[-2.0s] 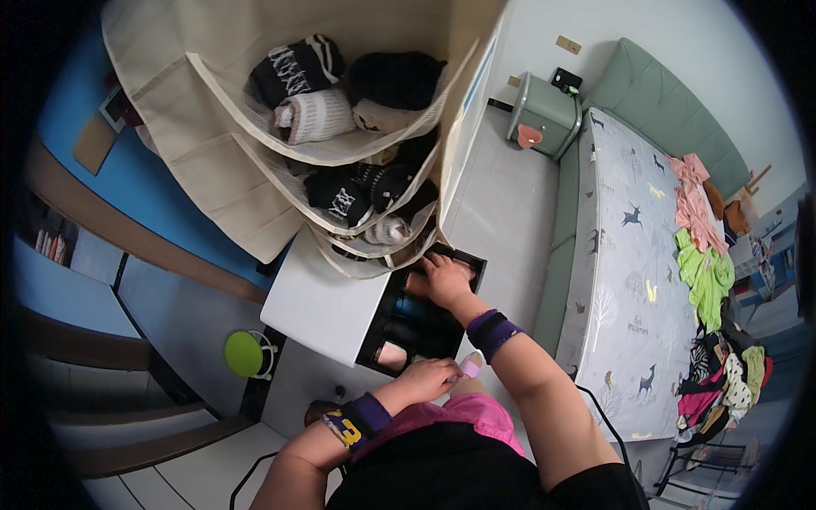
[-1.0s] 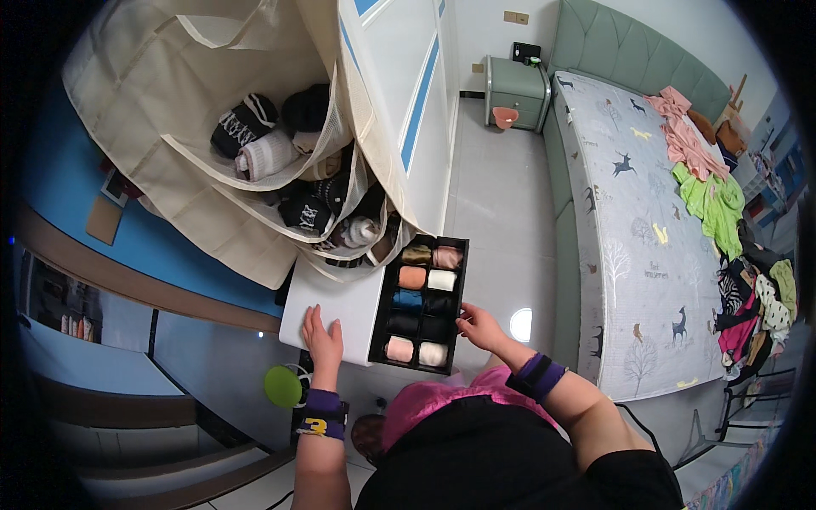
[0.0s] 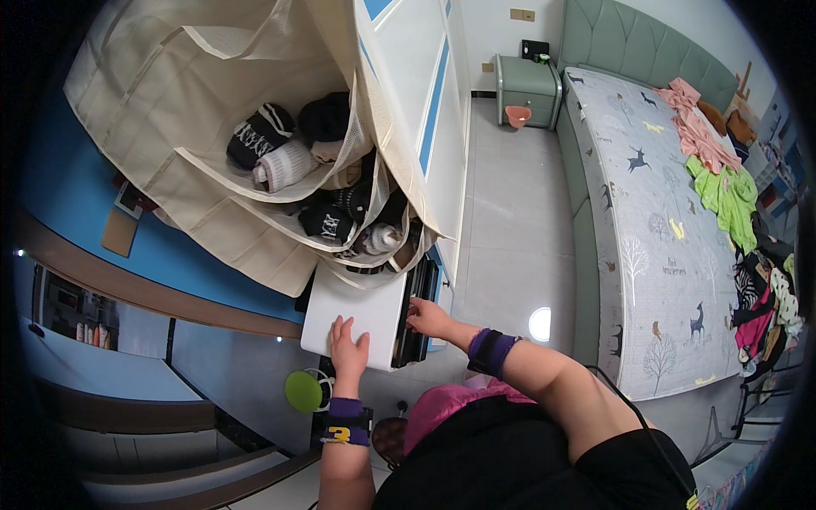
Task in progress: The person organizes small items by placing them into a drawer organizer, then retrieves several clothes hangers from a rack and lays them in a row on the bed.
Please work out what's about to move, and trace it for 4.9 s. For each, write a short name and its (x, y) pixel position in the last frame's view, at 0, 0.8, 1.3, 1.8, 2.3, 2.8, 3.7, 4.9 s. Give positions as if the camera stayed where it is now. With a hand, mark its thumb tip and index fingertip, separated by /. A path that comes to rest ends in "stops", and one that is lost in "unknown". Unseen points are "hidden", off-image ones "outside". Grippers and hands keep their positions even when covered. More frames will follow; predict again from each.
black divided organizer drawer: (408, 310) (416, 282) (416, 282) hidden hidden hidden hidden hidden
left hand: (366, 333)/(351, 317) (424, 323)/(424, 310) (523, 322)/(531, 315) (631, 367)/(636, 366) (678, 434)/(679, 437) (709, 470)/(710, 477) unknown
right hand: (411, 314)/(407, 305) (455, 324)/(451, 309) (539, 327)/(539, 317) (628, 373)/(630, 363) (676, 454)/(683, 449) (698, 498)/(698, 504) unknown

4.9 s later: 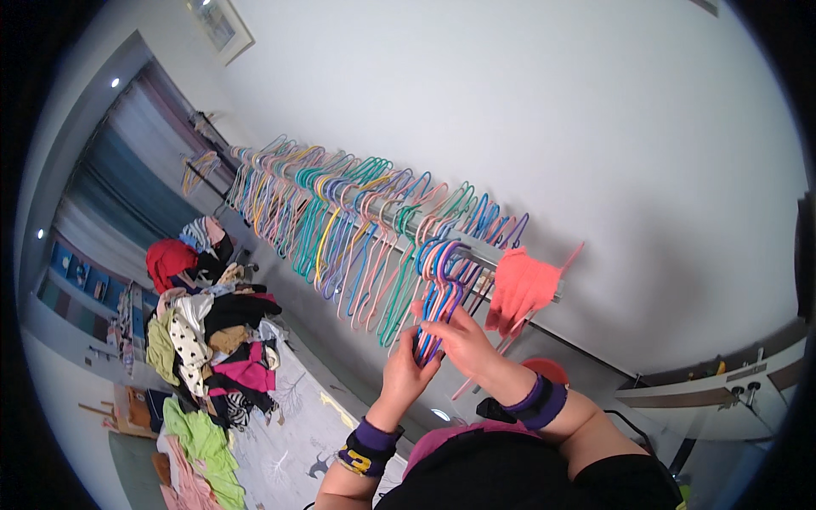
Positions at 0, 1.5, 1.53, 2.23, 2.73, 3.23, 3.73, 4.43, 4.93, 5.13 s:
bunch of blue, pink and purple hangers: (442, 296) (346, 507) (344, 506) (318, 471) (269, 427) (262, 412) (253, 398) stops
left hand: (439, 356)/(416, 328) outside outside (366, 473)/(360, 476) (321, 435)/(315, 434) (314, 423)/(309, 420) (331, 453)/(324, 448) (336, 463)/(333, 458) (399, 379)/(398, 371) (449, 364)/(454, 354)
right hand: (427, 327)/(424, 301) (361, 509)/(354, 502) (360, 509)/(353, 503) (339, 475)/(343, 473) (294, 433)/(298, 428) (285, 406)/(275, 395) (310, 429)/(301, 420) (318, 464)/(305, 456) (390, 385)/(381, 369) (471, 364)/(476, 352)

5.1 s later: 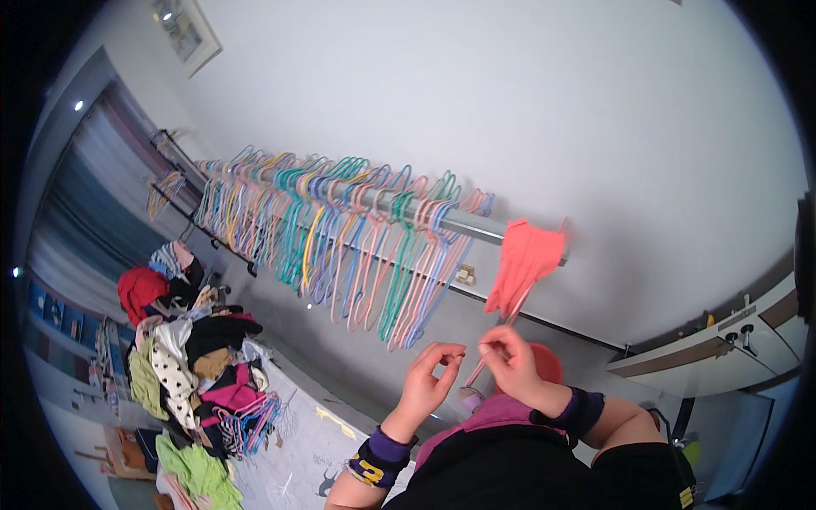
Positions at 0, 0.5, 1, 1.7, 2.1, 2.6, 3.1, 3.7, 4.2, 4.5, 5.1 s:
single pink hanger: (515, 310) (530, 276) (542, 294) (540, 350) (450, 354) (442, 314) (456, 283) (464, 255) hidden hidden hidden
bunch of green, pink and lavender hangers: (421, 272) (421, 272) (421, 272) (421, 272) (421, 272) (421, 272) (421, 272) (421, 272) (416, 254) (417, 256) (431, 260)
left hand: (457, 357)/(460, 346) (491, 329)/(499, 313) (530, 284)/(547, 251) (476, 378)/(491, 350) (396, 382)/(404, 372) (408, 371)/(415, 359) (425, 340)/(432, 329) (423, 293)/(391, 254) (422, 300)/(395, 261) (417, 312)/(397, 278) (417, 328)/(397, 290)
right hand: (479, 353)/(481, 340) (497, 315)/(505, 299) (516, 306)/(524, 297) (497, 354)/(498, 347) (441, 354)/(436, 354) (434, 308)/(430, 306) (449, 272)/(439, 270) (448, 263)/(460, 241) (410, 258)/(413, 241) (408, 261)/(404, 245) (420, 287)/(413, 262)

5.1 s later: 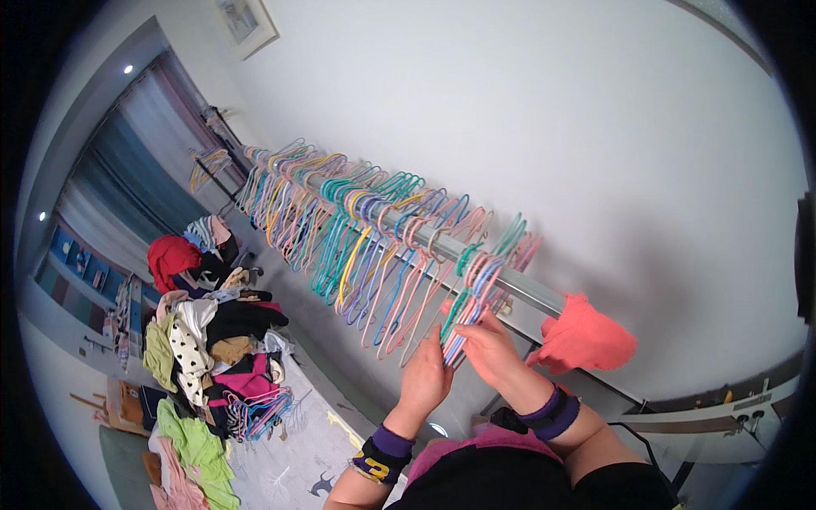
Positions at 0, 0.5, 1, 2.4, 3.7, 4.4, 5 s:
bunch of green, pink and lavender hangers: (476, 300) (478, 353) (439, 432) (290, 461) (273, 428) stops
left hand: (447, 361)/(434, 321) (444, 403)/(436, 366) (434, 472)/(421, 447) (309, 462)/(313, 463) (332, 458)/(329, 455) (332, 457)/(327, 450) (377, 357)/(364, 332)
right hand: (459, 325)/(456, 297) (468, 368)/(465, 342) (442, 428)/(437, 422) (318, 465)/(310, 461) (314, 450)/(308, 445) (300, 468)/(288, 461) (414, 339)/(415, 316)

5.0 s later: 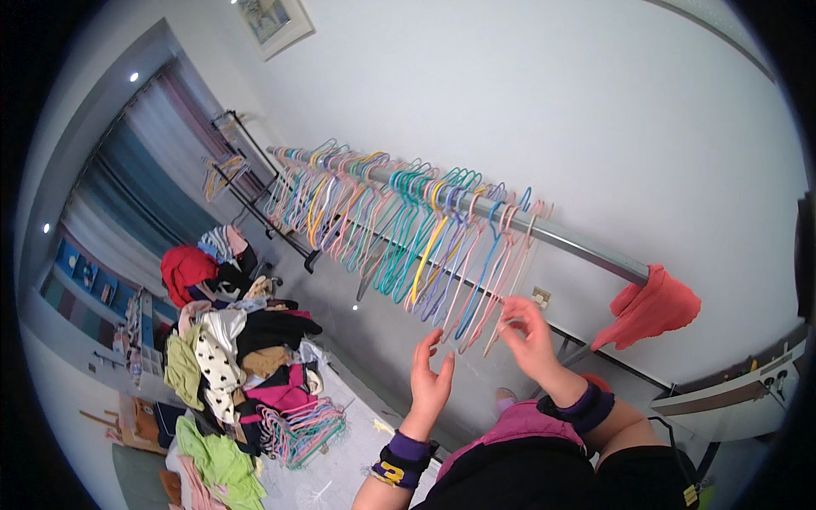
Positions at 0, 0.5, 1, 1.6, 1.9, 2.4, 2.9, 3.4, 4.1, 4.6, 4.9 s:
bunch of lavender, pink and blue hangers: (482, 268) (484, 263) (475, 252) (471, 252) (476, 254) (478, 327) (426, 410) (361, 485) (349, 486) (338, 475) (334, 472)
left hand: (452, 354)/(438, 329) (459, 289)/(438, 259) (476, 293)/(445, 257) (461, 310)/(440, 280) (462, 312)/(444, 281) (450, 377)/(444, 354) (438, 450)/(416, 436) (423, 492)/(395, 489) (378, 490)/(374, 486) (363, 470)/(362, 472) (358, 461)/(356, 460)
right hand: (496, 330)/(495, 307) (503, 271)/(509, 245) (468, 253)/(465, 246) (462, 251)/(456, 242) (463, 257)/(460, 245) (466, 329)/(466, 318) (422, 408)/(420, 399) (368, 490)/(367, 484) (376, 490)/(372, 488) (364, 473)/(356, 464) (363, 460)/(359, 457)

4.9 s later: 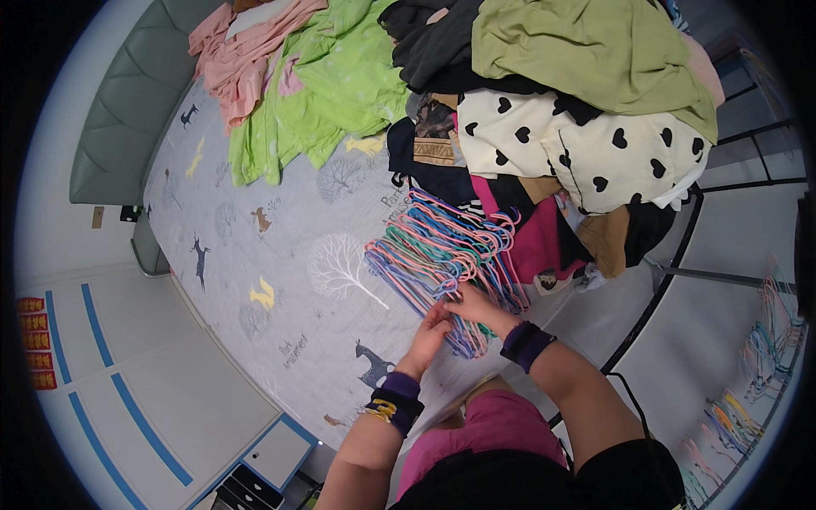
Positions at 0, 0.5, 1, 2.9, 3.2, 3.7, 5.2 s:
bunch of lavender, pink and blue hangers: (425, 293) (444, 304) stops
bunch of teal and yellow hangers: outside outside outside (661, 509) outside outside (427, 404)
left hand: (449, 322)/(445, 298) (438, 381)/(442, 354) (431, 413)/(437, 397) (628, 491)/(664, 484) (631, 483)/(662, 480) (614, 490)/(644, 490) (414, 422)/(408, 401)
right hand: (445, 303)/(447, 286) (449, 322)/(452, 305) (416, 391)/(414, 374) (664, 497)/(674, 486) (664, 503)/(669, 498) outside (416, 389)/(422, 388)

